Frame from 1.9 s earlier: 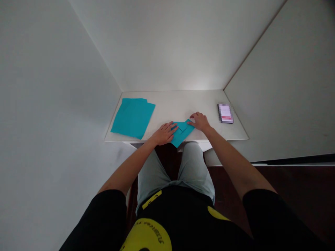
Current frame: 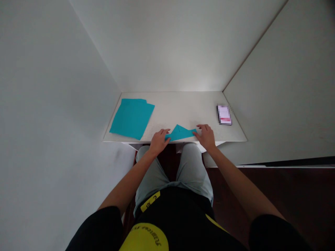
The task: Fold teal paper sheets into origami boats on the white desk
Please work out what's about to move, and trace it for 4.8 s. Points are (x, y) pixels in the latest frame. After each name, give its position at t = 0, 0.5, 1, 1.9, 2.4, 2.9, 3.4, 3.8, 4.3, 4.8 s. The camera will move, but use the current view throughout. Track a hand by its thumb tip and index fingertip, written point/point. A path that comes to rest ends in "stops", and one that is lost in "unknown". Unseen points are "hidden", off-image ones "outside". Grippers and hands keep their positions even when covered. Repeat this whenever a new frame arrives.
teal folded paper boat: (181, 133) (180, 132) (182, 134) (180, 133) (181, 132) (182, 130) (181, 138) (180, 137) (177, 127) (177, 127)
left hand: (169, 137)/(170, 131) (168, 143)/(172, 139) (168, 133)/(168, 133) (164, 135)/(167, 132) (168, 131)/(167, 130) (170, 129)/(169, 129) (168, 143)/(171, 138) (168, 140)/(168, 138) (169, 132)/(167, 127) (166, 131)/(166, 127)
right hand: (194, 131)/(195, 128) (189, 142)/(187, 131) (197, 131)/(196, 131) (192, 130)/(189, 126) (191, 127)/(188, 124) (190, 124)/(189, 119) (189, 140)/(188, 133) (193, 139)/(193, 139) (188, 130)/(188, 126) (189, 131)/(188, 127)

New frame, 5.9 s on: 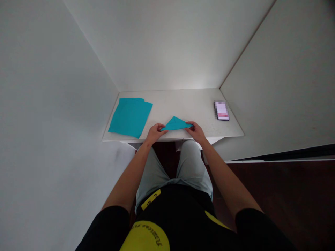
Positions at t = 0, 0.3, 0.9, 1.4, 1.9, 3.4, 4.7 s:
teal folded paper boat: (175, 124) (176, 124) (173, 125) (166, 126) (173, 128) (176, 131) (176, 131)
left hand: (167, 131)/(164, 127) (167, 131)/(165, 128) (170, 135)/(168, 128) (168, 130)/(164, 121) (170, 130)/(172, 124) (168, 136)/(169, 129) (170, 130)/(177, 125)
right hand: (185, 129)/(185, 124) (185, 127)/(186, 124) (180, 120)/(179, 118) (171, 131)/(164, 127) (174, 139)/(168, 132) (183, 134)/(182, 129) (178, 133)/(175, 126)

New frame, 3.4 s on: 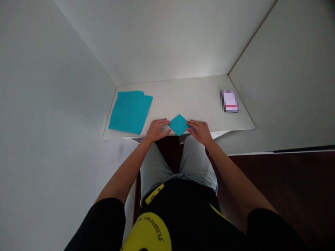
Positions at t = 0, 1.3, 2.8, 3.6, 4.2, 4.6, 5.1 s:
teal folded paper boat: (179, 125) (178, 125) (180, 125) (180, 127) (179, 118) (181, 110) (182, 112)
left hand: (170, 131)/(172, 123) (173, 124)/(180, 119) (173, 123)/(174, 123) (173, 134)/(177, 125) (174, 124)/(173, 125) (177, 113)/(176, 116) (177, 116)/(177, 116)
right hand: (187, 129)/(185, 123) (181, 128)/(178, 120) (186, 120)/(184, 120) (181, 135)/(179, 122) (187, 128)/(189, 116) (184, 114)/(184, 112) (183, 117)/(183, 114)

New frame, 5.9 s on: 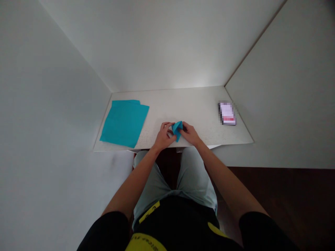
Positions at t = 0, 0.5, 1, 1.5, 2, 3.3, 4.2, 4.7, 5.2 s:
left hand: (174, 136)/(175, 124) (170, 129)/(173, 124) (176, 131)/(172, 123) (173, 126)/(174, 127) (172, 122)/(174, 123) (171, 129)/(172, 119) (170, 140)/(165, 128) (166, 133)/(164, 125) (165, 134)/(167, 133)
right hand: (178, 130)/(177, 128) (182, 125)/(178, 124) (179, 128)/(178, 122) (177, 130)/(177, 126) (182, 123)/(183, 125) (178, 127)/(183, 115) (180, 134)/(181, 123) (183, 132)/(186, 120) (186, 132)/(184, 129)

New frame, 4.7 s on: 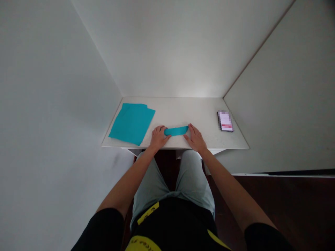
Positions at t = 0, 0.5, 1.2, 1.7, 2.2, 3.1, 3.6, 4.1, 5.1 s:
teal folded paper boat: (176, 131) (178, 133) (177, 135) (176, 133) (189, 127) (212, 118) stops
teal paper sheet: (136, 125) (136, 125) (136, 125) (136, 125) (136, 125) (136, 126) (138, 127) (178, 135) (185, 125)
left hand: (169, 135)/(167, 128) (168, 135)/(170, 135) (168, 136)/(169, 133) (168, 135)/(166, 127) (169, 136)/(167, 128) (139, 148)/(139, 139) (144, 134)/(149, 130) (190, 154)/(194, 153) (171, 126)/(170, 126)
right hand: (185, 135)/(188, 124) (188, 135)/(186, 133) (178, 140)/(178, 135) (182, 132)/(181, 131) unknown

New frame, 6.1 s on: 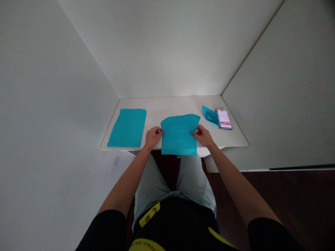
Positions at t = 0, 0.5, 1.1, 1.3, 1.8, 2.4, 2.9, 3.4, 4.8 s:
teal paper sheet: (180, 134) (181, 141) (179, 137) (177, 137) (179, 136) (177, 136) (179, 136) (183, 136) (178, 139)
left hand: (163, 131)/(162, 132) (158, 130)/(161, 128) (176, 139)/(176, 128) (174, 137)/(171, 126) (181, 136)/(180, 126) (168, 134)/(160, 124) (172, 137)/(170, 128) (179, 136)/(179, 133) (175, 135)/(179, 128)
right hand: (191, 132)/(193, 130) (196, 132)/(190, 132) (173, 136)/(172, 127) (175, 135)/(176, 126) (186, 133)/(189, 123) (186, 133)/(187, 123) (186, 133)/(189, 123) (186, 133)/(189, 122) (177, 144)/(180, 132)

